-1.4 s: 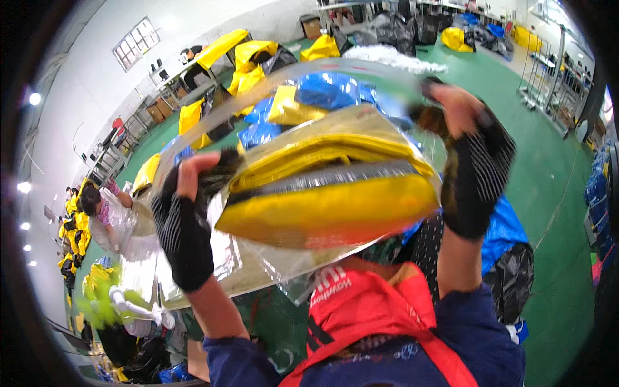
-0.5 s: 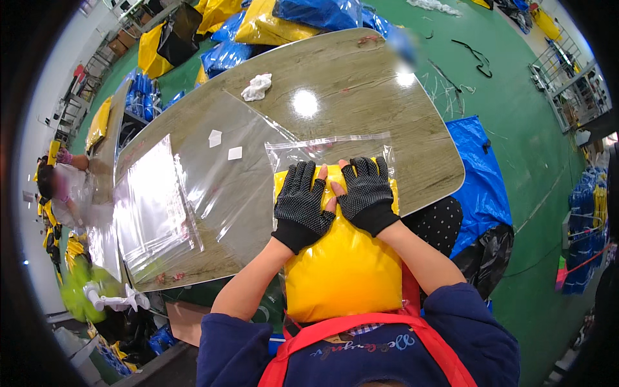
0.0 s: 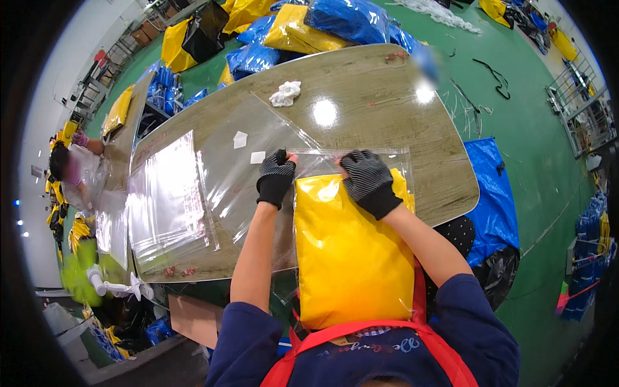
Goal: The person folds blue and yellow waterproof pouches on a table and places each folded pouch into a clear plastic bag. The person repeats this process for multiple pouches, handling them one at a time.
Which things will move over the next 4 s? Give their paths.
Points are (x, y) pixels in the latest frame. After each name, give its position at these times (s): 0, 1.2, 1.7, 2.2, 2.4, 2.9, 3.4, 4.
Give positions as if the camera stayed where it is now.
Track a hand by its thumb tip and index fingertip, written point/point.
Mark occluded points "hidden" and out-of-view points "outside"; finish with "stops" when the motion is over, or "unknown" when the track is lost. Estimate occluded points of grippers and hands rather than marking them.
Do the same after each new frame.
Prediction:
folded yellow pouch in clear plastic bag: (354, 247) (330, 222) (333, 233) (326, 225) (333, 226) (318, 231) (321, 25) (321, 25)
blue and black waterproof pouch: (491, 208) (491, 208) (491, 208) (491, 208) (491, 208) (491, 208) (491, 208) (498, 222)
left hand: (295, 160)/(290, 159) (217, 186)/(230, 181) (255, 259)/(266, 261) (225, 215)/(251, 196) (372, 203)/(366, 165) (297, 218)/(302, 170) (290, 103)/(283, 82) (407, 176)/(404, 157)
right hand: (342, 169)/(342, 163) (418, 137)/(399, 139) (444, 213)/(438, 218) (430, 218)/(430, 206) (430, 224)/(429, 214) (465, 224)/(460, 191) (408, 223)/(412, 223) (485, 205)/(479, 206)

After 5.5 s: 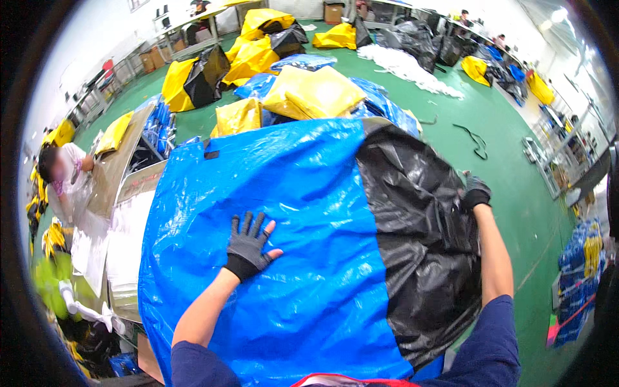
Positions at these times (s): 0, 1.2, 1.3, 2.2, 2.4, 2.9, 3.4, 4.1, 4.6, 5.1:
blue and black waterproof pouch: (305, 242) (248, 275) (252, 271) (256, 285) (252, 293) (243, 292) (232, 303) (274, 281) (257, 286) (246, 286)
left hand: (285, 251)/(279, 222) (325, 232)/(321, 209) (308, 239)/(306, 221) (164, 266)/(152, 255) (145, 305)/(142, 300) (185, 348)/(179, 340) (191, 360)/(177, 352) (151, 322)/(154, 325) (293, 276)/(285, 245) (375, 267)/(379, 242)
right hand: (461, 181)/(470, 164) (386, 279)/(377, 255) (388, 254)/(382, 229) (367, 254)/(365, 228) (356, 263)/(360, 235) (252, 314)/(254, 278) (274, 298)/(272, 267) (424, 208)/(439, 189) (419, 216)/(431, 195) (431, 285)/(425, 279)

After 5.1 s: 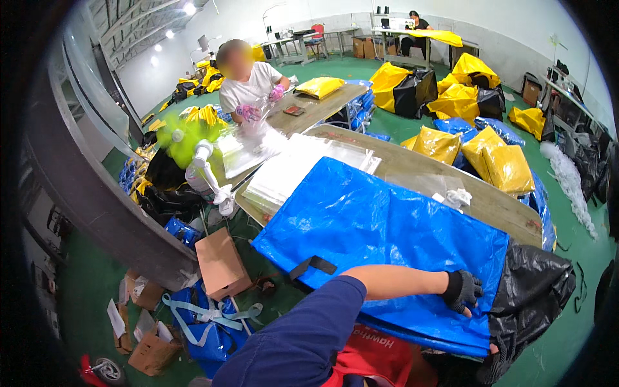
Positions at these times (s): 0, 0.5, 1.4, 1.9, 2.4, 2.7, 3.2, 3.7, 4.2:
blue and black waterproof pouch: (406, 252) (388, 288) (383, 272) (409, 280) (411, 291) (396, 279) (388, 272) (418, 282) (424, 287)
left hand: (465, 317)/(480, 302) (436, 316)/(451, 313) (280, 217)/(272, 219) (276, 212)/(269, 217) (259, 206)/(255, 208) (257, 210)/(252, 213) (437, 319)/(457, 286) (442, 318)/(455, 286) (470, 318)/(482, 284)
right hand: (491, 354)/(493, 345) (507, 307)/(510, 305) (498, 308)/(507, 313) (501, 329)/(516, 310) (529, 332)/(530, 318) (517, 319)/(521, 311) (517, 321)/(525, 311) (477, 309)/(489, 289) (520, 335)/(530, 336)

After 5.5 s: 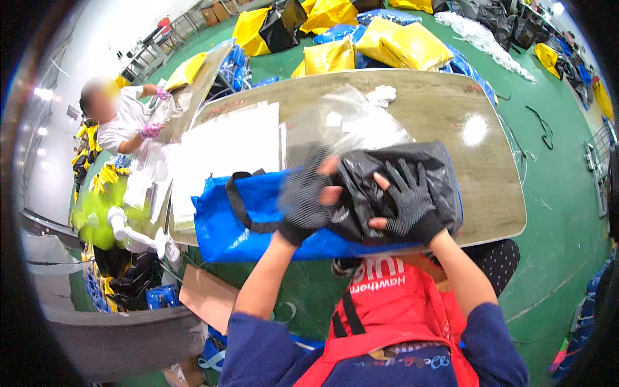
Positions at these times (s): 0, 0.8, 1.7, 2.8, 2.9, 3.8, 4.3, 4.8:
blue and black waterproof pouch: (334, 205) (326, 211) (372, 184) (402, 221) (405, 220) (474, 212) (470, 218) (472, 227)
clear plastic bag: (353, 124) (353, 124) (353, 124) (362, 149) (364, 147) (361, 185) (390, 192) (386, 199)
left hand: (333, 190)/(328, 164) (201, 233)/(190, 234) (426, 173)/(408, 147) (384, 168)/(386, 155) (365, 170)/(368, 151) (486, 236)/(494, 194) (386, 100)/(381, 95) (381, 177)/(376, 162)
right hand: (372, 222)/(377, 174) (310, 214)/(314, 186) (324, 230)/(323, 214) (455, 249)/(452, 233) (455, 249)/(451, 234) (498, 239)/(496, 231) (496, 258)/(493, 247) (497, 269)/(496, 255)

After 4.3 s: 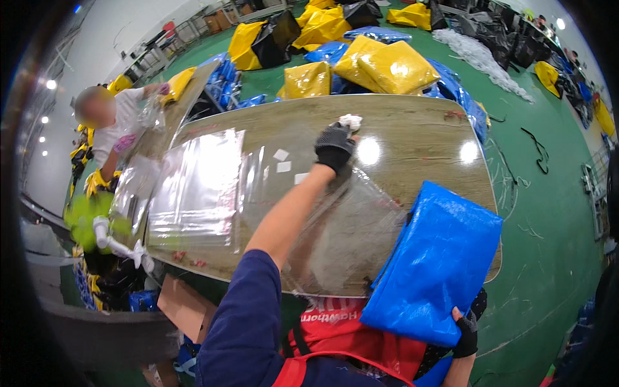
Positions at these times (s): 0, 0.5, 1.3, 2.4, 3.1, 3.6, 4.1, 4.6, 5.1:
blue and black waterproof pouch: (435, 263) (437, 273) (420, 309) (330, 315) (327, 307) (323, 310) (323, 311) (327, 299) (335, 302)
clear plastic bag: (343, 232) (339, 239) (332, 238) (314, 226) (293, 232) (291, 234) (287, 231) (293, 221) (308, 224)
left hand: (356, 132)/(353, 126) (336, 216)/(335, 199) (337, 252)/(345, 230) (325, 282)/(332, 250) (321, 293)/(313, 256) (334, 292)/(330, 253) (335, 292)/(329, 254) (333, 292)/(327, 254) (329, 290)/(319, 252)
right hand: (455, 310)/(458, 296) (456, 321)/(460, 304) (453, 347)/(453, 325) (372, 348)/(368, 336) (400, 243)/(397, 248) (439, 237)/(448, 228) (484, 219)/(489, 212) (392, 232)/(389, 237) (409, 254)/(405, 255)

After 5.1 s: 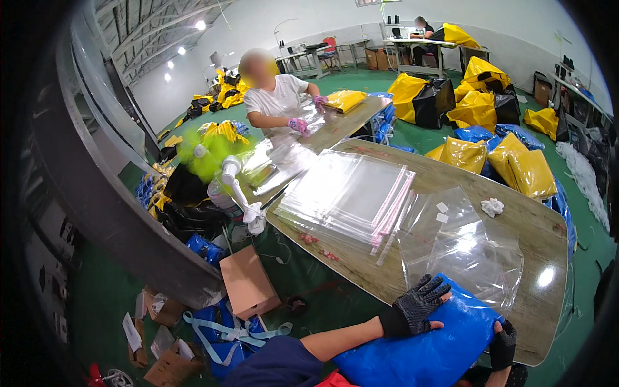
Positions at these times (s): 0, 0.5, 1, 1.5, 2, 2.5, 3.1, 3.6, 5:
blue and black waterproof pouch: (430, 339) (424, 344) (435, 348) (427, 343) (424, 350) (419, 351) (437, 358) (430, 355) (470, 307)
clear plastic bag: (469, 259) (475, 257) (484, 267) (458, 271) (460, 280) (457, 280) (462, 326) (442, 331) (464, 280)
left hand: (441, 323)/(451, 289) (433, 321)/(436, 287) (435, 318)/(440, 295) (403, 325)/(401, 310) (382, 363)/(387, 343) (391, 311)/(402, 300) (416, 349)/(420, 320) (410, 338)/(413, 321) (423, 355)/(415, 335)
right hand: (500, 318)/(494, 320) (492, 325)/(486, 327) (482, 319)/(480, 309) (447, 372)/(449, 361) outside/(426, 385) (441, 373)/(449, 353) (483, 360)/(477, 346) (465, 362)/(467, 351) (476, 380)/(498, 356)

